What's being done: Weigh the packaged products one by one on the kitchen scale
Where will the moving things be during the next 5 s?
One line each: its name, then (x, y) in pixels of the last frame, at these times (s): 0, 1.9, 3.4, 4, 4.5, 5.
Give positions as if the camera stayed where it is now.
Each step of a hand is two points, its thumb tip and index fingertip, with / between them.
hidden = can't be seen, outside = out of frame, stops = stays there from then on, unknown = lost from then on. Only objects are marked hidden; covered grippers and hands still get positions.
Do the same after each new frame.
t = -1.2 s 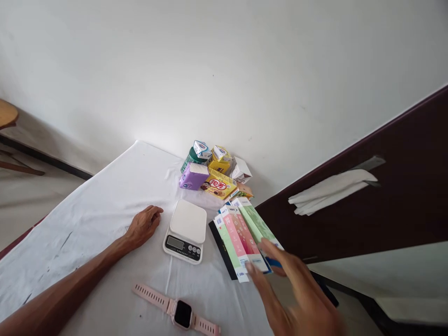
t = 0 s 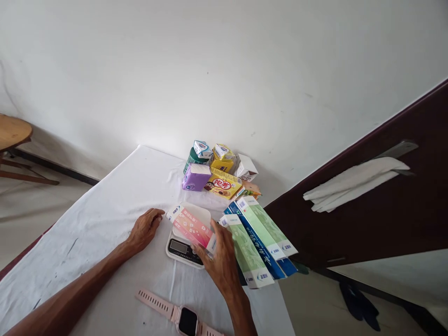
pink toothpaste box: (192, 229) (154, 170) (154, 175) stops
light green toothpaste box: (245, 248) (245, 248) (202, 224) (200, 223) (163, 171) (155, 164)
left hand: (161, 217)/(164, 215) (154, 174)/(153, 165) (193, 230)/(206, 216) (189, 237)/(202, 210) (154, 179)/(158, 164) (150, 172)/(152, 158)

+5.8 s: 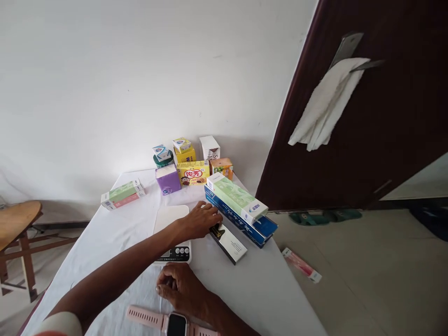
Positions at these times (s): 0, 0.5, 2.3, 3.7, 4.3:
black and white R&O box: (225, 239) (185, 223) (121, 188) (116, 188) (116, 188)
light green toothpaste box: (236, 196) (236, 196) (236, 196) (174, 222) (145, 217)
left hand: (210, 224)/(218, 225) (171, 226)/(175, 215) (118, 192)/(117, 180) (166, 232)/(171, 215) (139, 229)/(141, 213)

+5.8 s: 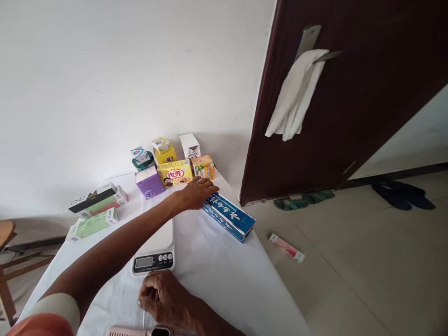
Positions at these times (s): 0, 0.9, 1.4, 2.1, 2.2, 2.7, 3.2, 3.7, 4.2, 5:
blue toothpaste box: (225, 211) (140, 237) (137, 238) (81, 222) (83, 222) (81, 218) (76, 227) stops
blue toothpaste box with green logo: hidden (221, 215) (221, 215) (221, 215) (221, 215) (221, 215) (221, 214) (191, 211) (144, 234) (142, 235)
left hand: (203, 204)/(217, 193) (127, 245)/(133, 231) (136, 250)/(140, 227) (82, 231)/(86, 217) (84, 230)/(88, 217) (96, 220)/(99, 206) (206, 207)/(220, 199) (177, 217)/(182, 206) (130, 247)/(136, 231) (140, 248)/(142, 228)

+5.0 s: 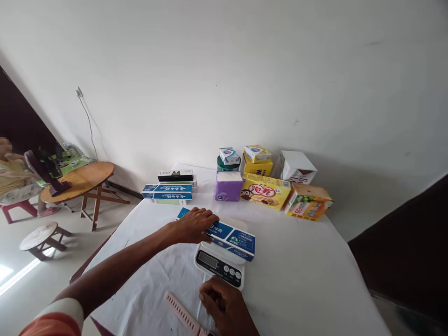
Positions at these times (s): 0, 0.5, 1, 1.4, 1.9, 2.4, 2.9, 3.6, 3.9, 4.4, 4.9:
blue toothpaste box with green logo: (216, 232) (167, 182) stops
purple tissue pack: (229, 186) (229, 186) (229, 186) (229, 186) (227, 186) (227, 222) (227, 227) (169, 211) (154, 208) (155, 204) (155, 204)
left hand: (210, 243)/(217, 226) (168, 189)/(173, 178) (174, 188)/(180, 173) (226, 190)/(224, 174) (225, 189)/(221, 175) (222, 229)/(220, 203) (224, 244)/(224, 194) (170, 218)/(165, 197) (154, 211)/(150, 194) (196, 198)/(192, 176) (248, 159)/(234, 148)

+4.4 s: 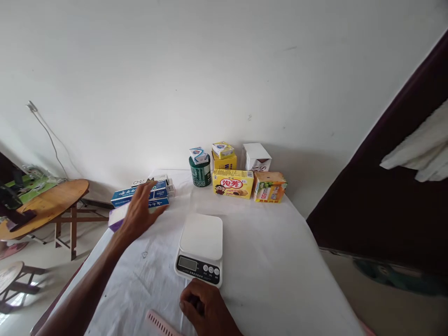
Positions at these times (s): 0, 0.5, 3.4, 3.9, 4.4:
white and blue soap box: (199, 155) (202, 151) (145, 183) stops
left hand: (165, 204)/(158, 183) (213, 157)/(200, 149) (145, 194)/(144, 180) (195, 173)/(189, 157) (233, 156)/(223, 138)

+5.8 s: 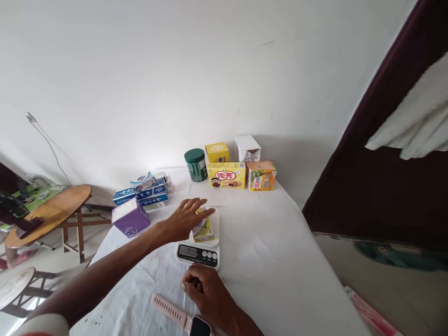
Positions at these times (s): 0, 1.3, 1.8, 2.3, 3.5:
white and yellow soap box: (203, 229) (122, 198) stops
dark green round jar: (196, 164) (196, 164) (196, 164) (197, 162) (187, 209)
left hand: (187, 224)/(213, 210) (133, 196)/(117, 196) (174, 170)/(160, 157) (204, 160)/(187, 149) (194, 215)/(174, 185)

